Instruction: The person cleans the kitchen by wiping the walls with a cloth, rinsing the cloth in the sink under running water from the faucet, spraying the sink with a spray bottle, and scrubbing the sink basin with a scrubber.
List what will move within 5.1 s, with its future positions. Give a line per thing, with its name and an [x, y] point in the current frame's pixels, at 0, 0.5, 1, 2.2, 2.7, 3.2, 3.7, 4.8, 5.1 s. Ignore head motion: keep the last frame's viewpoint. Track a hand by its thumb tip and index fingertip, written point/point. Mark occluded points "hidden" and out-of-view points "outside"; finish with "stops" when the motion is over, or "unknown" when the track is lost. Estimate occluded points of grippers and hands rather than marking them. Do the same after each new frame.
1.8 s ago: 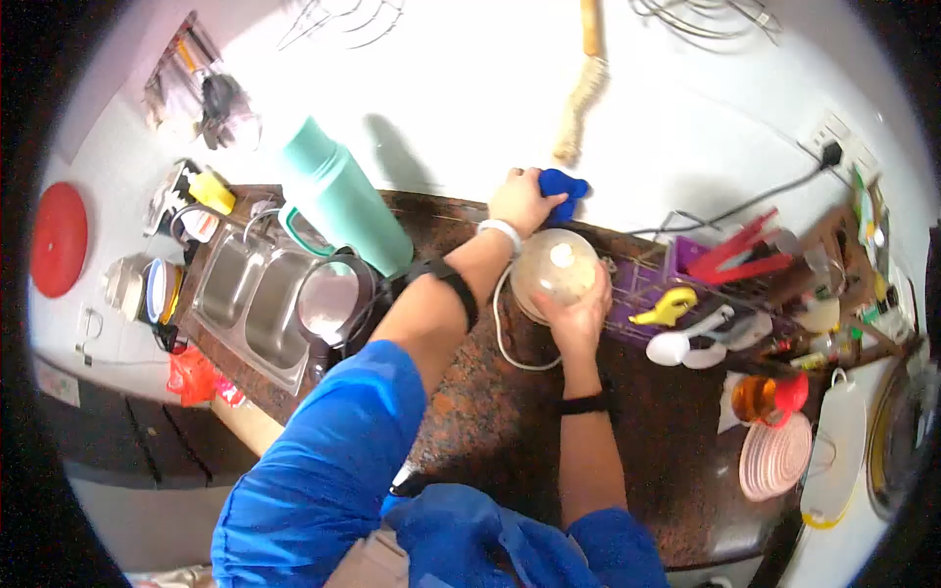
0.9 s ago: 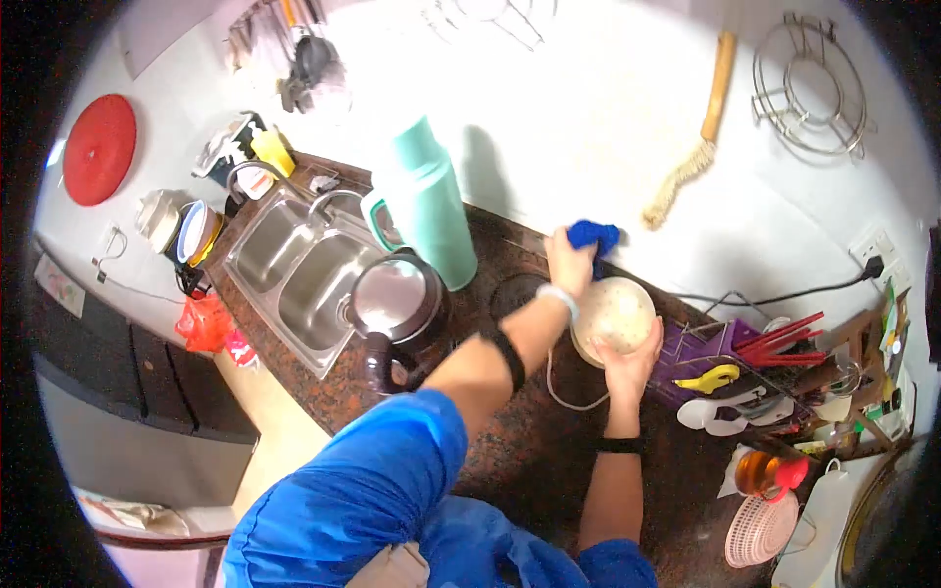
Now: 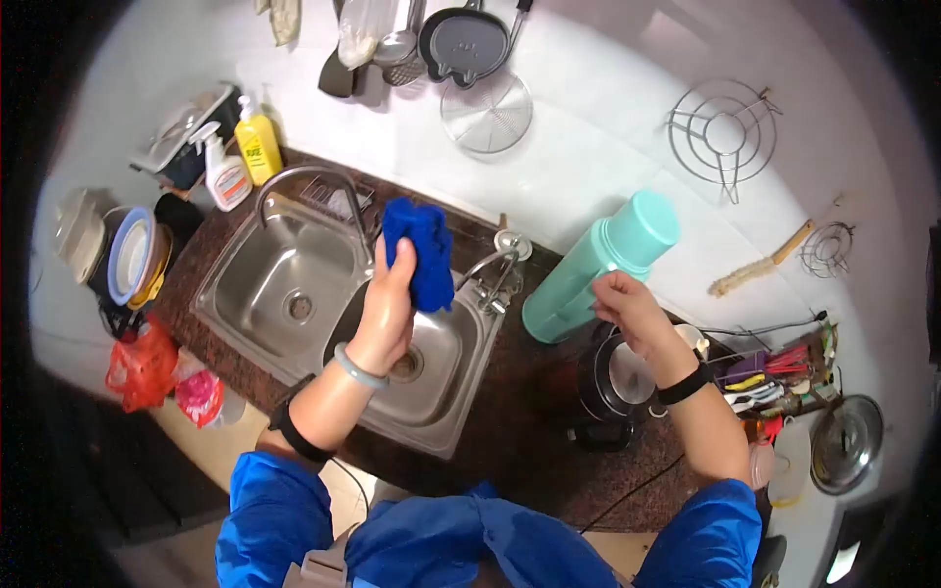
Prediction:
blue cleaning cloth: [421, 250] [637, 172] [650, 231] [508, 263] [572, 181] [385, 129] [514, 203] [736, 6] [710, 58]
mint green thermos: [595, 269] [610, 298] [624, 296] [625, 309] stops
left hand: [402, 237]/[417, 227] [620, 180]/[649, 179] [626, 242]/[632, 243] [510, 274]/[519, 256] [562, 202]/[580, 198] [399, 143]/[377, 133] [518, 193]/[517, 174] [729, 24]/[767, 19] [690, 77]/[723, 85]
right hand: [594, 282]/[595, 288] [606, 347]/[621, 354] [609, 344]/[629, 343] [552, 259]/[560, 257] [552, 281]/[551, 279] [525, 315]/[533, 304] [509, 331]/[521, 311] [594, 407]/[603, 388] [580, 395]/[588, 378]

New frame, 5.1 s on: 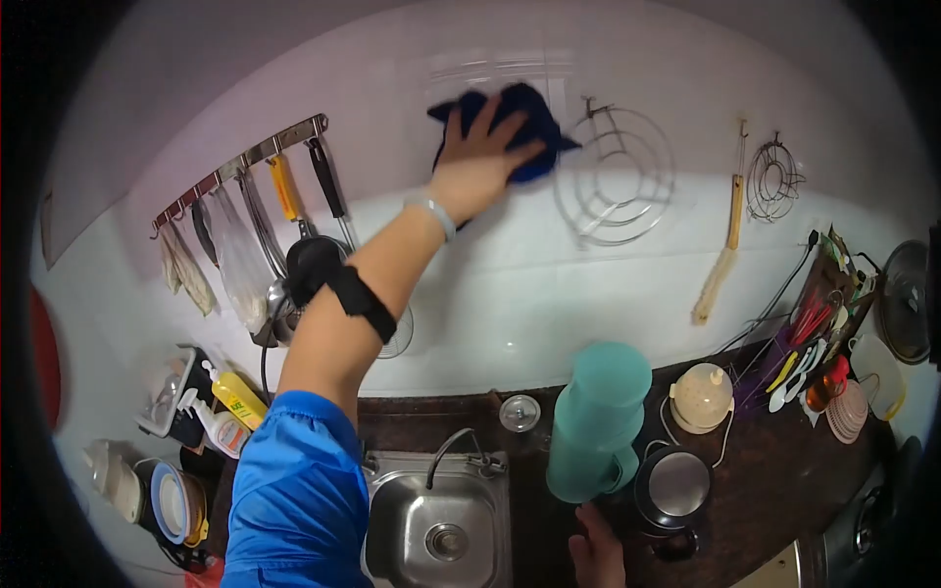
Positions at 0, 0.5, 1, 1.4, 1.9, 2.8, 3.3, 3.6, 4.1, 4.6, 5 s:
blue cleaning cloth: [507, 129] [517, 157] [563, 308] [648, 267] [533, 322] [451, 387] [520, 325] [442, 386] [411, 446] [405, 496] [362, 479]
large round wire steamer rack: [615, 176] [615, 176] [615, 176] [615, 176] [615, 176] [615, 176] [615, 176] [615, 176] [697, 420] [697, 326] [645, 122]
left hand: [503, 167]/[538, 144] [527, 196]/[542, 158] [556, 330]/[581, 313] [628, 286]/[655, 261] [520, 336]/[542, 327] [443, 398]/[454, 386] [508, 345]/[537, 328] [433, 401]/[449, 385] [398, 451]/[398, 437] [390, 503]/[387, 478] [349, 491]/[341, 458]
right hand: [576, 533]/[583, 510] [595, 548]/[604, 518] [624, 574]/[637, 547] [619, 561]/[628, 541] [578, 563]/[590, 531] [554, 585]/[574, 557] [560, 573]/[580, 549] [593, 584]/[613, 560] [727, 420]/[742, 406] [750, 312]/[733, 316] [620, 187]/[622, 143]

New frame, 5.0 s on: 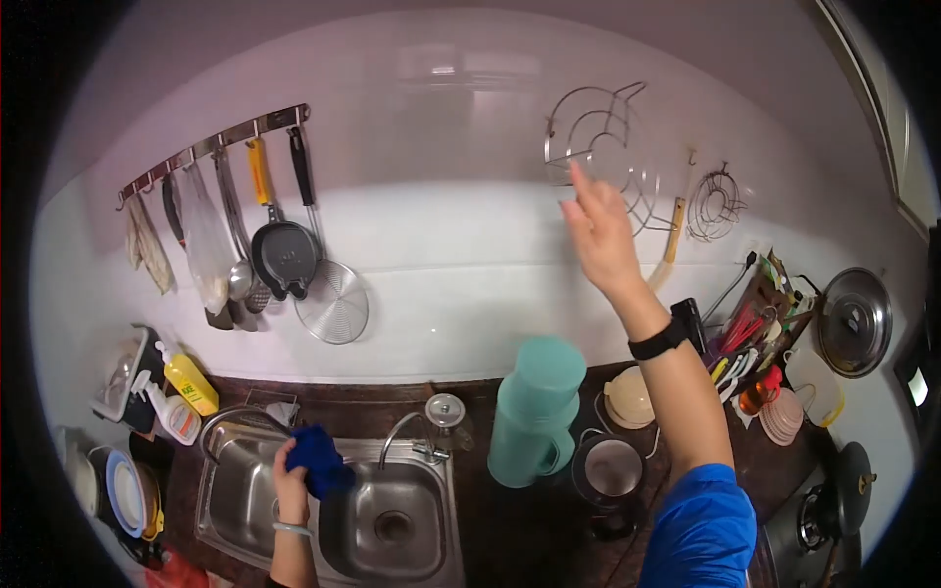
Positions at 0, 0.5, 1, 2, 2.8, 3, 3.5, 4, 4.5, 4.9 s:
blue cleaning cloth: [318, 462] [298, 396] [373, 397] [116, 161] [141, 308] [105, 225] [152, 272] [134, 288] [149, 319] [147, 271]
large round wire steamer rack: [600, 147] [551, 193] [533, 211] stops
left hand: [306, 473]/[297, 441] [284, 421]/[272, 371] [368, 432]/[375, 356] [168, 510]/[169, 503] [180, 519]/[181, 512] stops
right hand: [570, 205]/[577, 168] [515, 252]/[526, 218] [382, 459]/[364, 355] [111, 189]/[114, 167] [145, 316]/[149, 317] [114, 248]/[104, 237] [157, 291]/[147, 266] [140, 294]/[127, 281] [154, 326]/[153, 329] [156, 291]/[139, 269]

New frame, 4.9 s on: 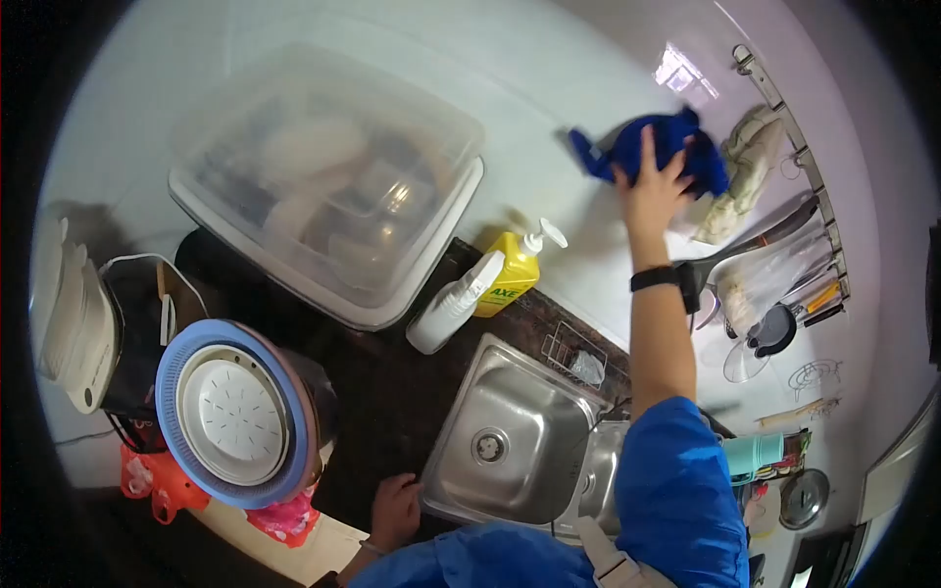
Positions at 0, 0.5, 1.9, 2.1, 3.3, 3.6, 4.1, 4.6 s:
blue cleaning cloth: [659, 150] [602, 254] [490, 239] [571, 275] [629, 336] [621, 252] [580, 314] [610, 476]
right hand: [619, 167]/[647, 128] [581, 270]/[591, 242] [506, 265]/[502, 258] [565, 296]/[564, 287] [646, 326]/[631, 329] [597, 245]/[644, 235] [566, 313]/[583, 301] [640, 453]/[627, 452]

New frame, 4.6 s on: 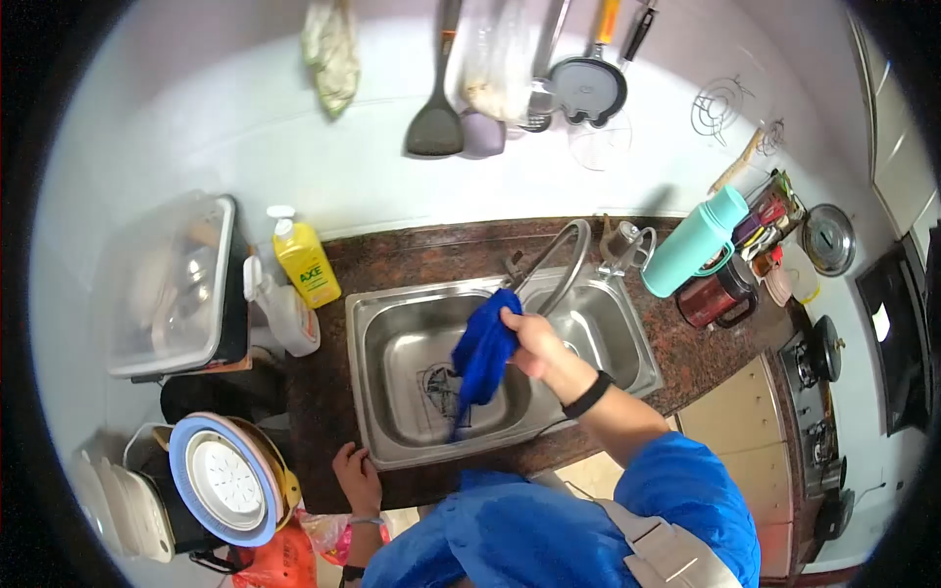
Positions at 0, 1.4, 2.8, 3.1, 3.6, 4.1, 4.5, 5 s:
blue cleaning cloth: [485, 348] [534, 157] [500, 238] [529, 212] [543, 219] [550, 219] [605, 272] [662, 227]
glass jug with metal lid: [620, 243] [620, 243] [620, 243] [620, 243] [620, 243] [620, 243] [619, 227] [634, 217]
large curved faucet: [573, 235] [515, 243] stops
left hand: [366, 462]/[363, 452] [495, 262]/[491, 245] [497, 271]/[495, 248] [501, 286]/[487, 248] [500, 387]/[487, 352] [588, 287]/[579, 262] [601, 260]/[590, 230] [609, 239]/[605, 218]
right hand: [502, 307]/[488, 314] [524, 183]/[515, 167] [504, 222]/[492, 230] [523, 220]/[522, 215] [541, 227]/[542, 222] [539, 223]/[545, 228] [623, 298]/[623, 286] [668, 229]/[670, 224]

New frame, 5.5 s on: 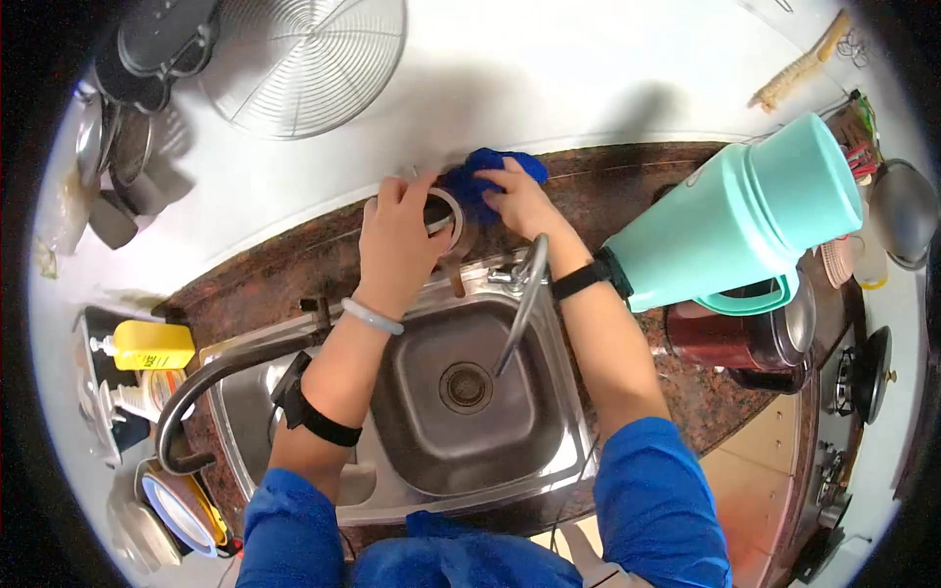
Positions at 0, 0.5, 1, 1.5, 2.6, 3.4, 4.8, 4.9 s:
blue cleaning cloth: [493, 176] [604, 155] [552, 210] [616, 436] [584, 430] [464, 310] [530, 366] [569, 312]
glass jug with metal lid: [438, 223] [463, 222] [448, 216] [464, 201] [548, 188] [548, 219] [522, 217] [522, 217]
left hand: [443, 223]/[430, 178] [477, 220]/[464, 181] [444, 167]/[437, 184] [503, 237]/[460, 176] [563, 229]/[555, 172] [545, 208]/[577, 194] [406, 562]/[412, 552] [393, 561]/[393, 547]
right hand: [487, 190]/[489, 167] [568, 141]/[573, 152] [539, 248]/[537, 235] [613, 474]/[621, 465] [596, 451]/[599, 446] [421, 349]/[418, 338] [557, 345]/[553, 357] [555, 303]/[563, 292]

